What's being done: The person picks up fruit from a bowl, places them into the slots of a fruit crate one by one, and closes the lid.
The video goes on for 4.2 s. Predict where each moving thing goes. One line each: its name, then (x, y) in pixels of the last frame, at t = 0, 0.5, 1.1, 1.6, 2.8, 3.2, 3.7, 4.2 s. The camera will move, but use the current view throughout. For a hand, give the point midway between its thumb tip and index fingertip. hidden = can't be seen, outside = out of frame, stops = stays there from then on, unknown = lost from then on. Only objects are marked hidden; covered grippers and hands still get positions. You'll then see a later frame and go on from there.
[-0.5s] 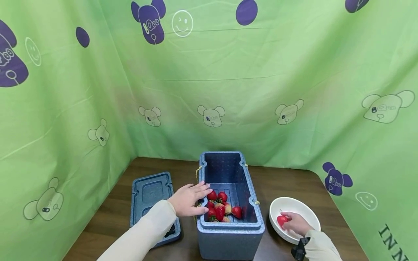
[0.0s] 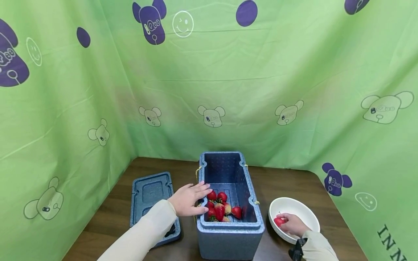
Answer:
round red cherry-like fruit: (280, 222) (280, 221) (283, 207) (288, 181) (233, 168) (229, 172) (220, 180) (221, 184)
right hand: (290, 223) (290, 222) (295, 206) (298, 182) (245, 167) (239, 174) (231, 181) (232, 186)

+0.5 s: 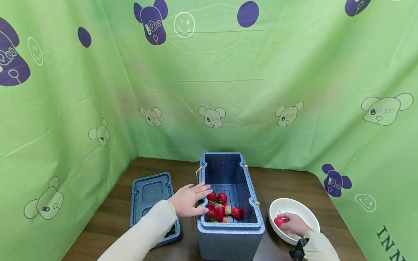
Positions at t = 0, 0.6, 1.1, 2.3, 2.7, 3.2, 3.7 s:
round red cherry-like fruit: (280, 222) (283, 208) (288, 182) (234, 168) (229, 173) (220, 181) (221, 185)
right hand: (291, 223) (295, 206) (299, 183) (245, 168) (239, 174) (231, 181) (232, 186)

